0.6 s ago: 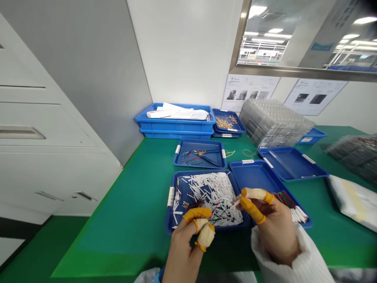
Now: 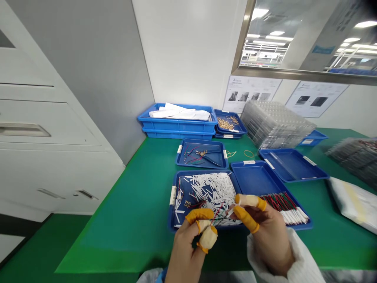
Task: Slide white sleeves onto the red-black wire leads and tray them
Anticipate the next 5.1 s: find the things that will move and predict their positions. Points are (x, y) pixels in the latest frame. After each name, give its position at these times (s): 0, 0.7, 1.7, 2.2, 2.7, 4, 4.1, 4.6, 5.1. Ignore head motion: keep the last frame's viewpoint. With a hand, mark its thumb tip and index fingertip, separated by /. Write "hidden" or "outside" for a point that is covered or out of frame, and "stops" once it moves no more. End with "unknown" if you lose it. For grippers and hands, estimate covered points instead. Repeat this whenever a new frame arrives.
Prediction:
red-black wire lead assembly: (221, 218) (222, 219) (225, 216) (223, 212) (225, 216) (223, 224) (228, 225) (240, 225) (247, 230)
small bunch of white sleeves: (232, 210) (239, 202) (240, 195) (238, 190) (236, 199) hidden hidden hidden hidden
left hand: (204, 236)/(215, 224) (205, 242)/(215, 229) (205, 238)/(214, 224) (211, 231)/(217, 221) (208, 241)/(215, 227) (218, 235)/(221, 227) (220, 236)/(224, 232) (221, 244)/(238, 236) (226, 253)/(235, 241)
right hand: (234, 212)/(237, 202) (243, 205)/(245, 194) (241, 203)/(239, 196) (241, 192)/(239, 184) (240, 202)/(238, 194) (232, 245)/(230, 211) (237, 235)/(233, 214) (250, 219)/(248, 225) (255, 218)/(255, 222)

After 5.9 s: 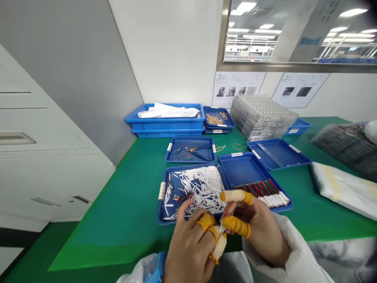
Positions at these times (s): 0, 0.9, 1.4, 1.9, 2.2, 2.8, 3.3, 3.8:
red-black wire lead assembly: (224, 220) (271, 192) hidden hidden hidden hidden hidden hidden
right hand: (225, 221)/(225, 209) (268, 185)/(265, 175) (214, 200)/(210, 197) (194, 203)/(194, 208) (198, 200)/(195, 198) (183, 199)/(181, 198) (184, 200)/(185, 200) (188, 209)/(187, 202)

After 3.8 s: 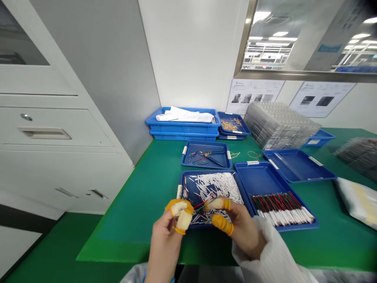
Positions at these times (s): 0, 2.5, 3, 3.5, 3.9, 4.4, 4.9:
red-black wire lead assembly: (199, 207) hidden (178, 211) (215, 205) (219, 208) (219, 215) (222, 211)
small bunch of white sleeves: hidden hidden (228, 193) (229, 192) (230, 194) (236, 199) (228, 210)
right hand: (212, 214)/(210, 206) (236, 189)/(234, 188) (231, 194)/(228, 195) (233, 195)/(228, 185) (234, 197)/(228, 191) (241, 202)/(235, 200) (225, 222)/(226, 216)

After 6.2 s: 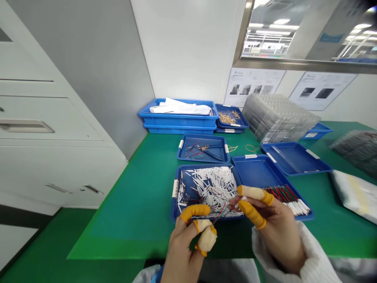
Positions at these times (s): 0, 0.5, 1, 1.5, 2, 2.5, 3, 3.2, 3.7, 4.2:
red-black wire lead assembly: (221, 215) (221, 218) (223, 218) (231, 225) (231, 224) (230, 226) (231, 219) (236, 218) (241, 219) (248, 224)
left hand: (201, 236)/(214, 223) (205, 239)/(219, 225) (206, 240)/(218, 224) (209, 242)/(221, 228) (213, 240)/(223, 228) (224, 236)/(228, 232) (222, 231)/(227, 228) (224, 235)/(227, 225) (228, 235)/(243, 232) (223, 237)/(240, 238)
right hand: (239, 206)/(238, 198) (245, 204)/(240, 191) (242, 210)/(233, 200) (241, 205)/(234, 194) (237, 214)/(232, 204) (233, 223)/(234, 208) (239, 234)/(234, 205) (242, 214)/(241, 217) (244, 220)/(245, 227) (261, 212)/(260, 207)

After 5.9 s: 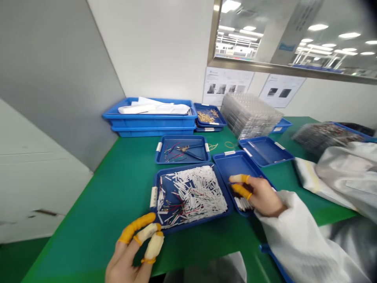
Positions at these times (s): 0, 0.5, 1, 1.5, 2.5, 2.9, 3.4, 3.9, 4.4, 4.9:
red-black wire lead assembly: hidden hidden (178, 212) (199, 211) (202, 229) (205, 236) (212, 237) (210, 250) (185, 231) (186, 227)
left hand: (148, 245)/(152, 230) (145, 242)/(154, 221) (155, 228)/(165, 210) (179, 226)/(189, 226) (194, 244)/(194, 251) (195, 252)/(197, 263) (192, 260)/(200, 257) (198, 263)/(201, 279) (172, 253)/(176, 253) (171, 251)/(177, 245)
right hand: (234, 187)/(228, 182) (196, 208)/(194, 208) (201, 199)/(196, 202) (212, 197)/(199, 198) (210, 228)/(209, 225) (208, 230)/(207, 235) (221, 211)/(214, 215) (212, 237)/(207, 247) (215, 176)/(208, 179) (205, 185)/(207, 188)

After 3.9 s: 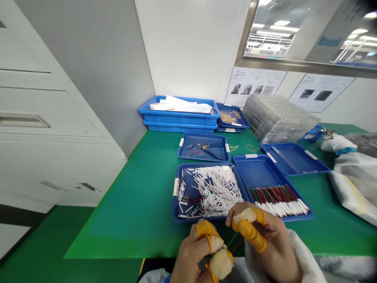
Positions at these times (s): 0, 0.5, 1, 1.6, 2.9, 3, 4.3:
red-black wire lead assembly: (233, 242) (206, 221) (207, 218) (216, 213) (222, 221) (223, 220) (236, 224)
small bunch of white sleeves: hidden hidden (224, 183) (237, 193) (240, 200) (239, 201) hidden
left hand: (221, 251)/(224, 266) (194, 237)/(199, 238) (193, 235)/(199, 231) (207, 229)/(214, 227) (212, 235)/(220, 232) (212, 235)/(220, 231) (222, 236)/(230, 226)
right hand: (240, 229)/(234, 237) (236, 175)/(228, 178) (225, 183)/(227, 186) (237, 196)/(239, 186) (239, 207)/(239, 193) (238, 209)/(237, 196) (244, 212)/(242, 218)

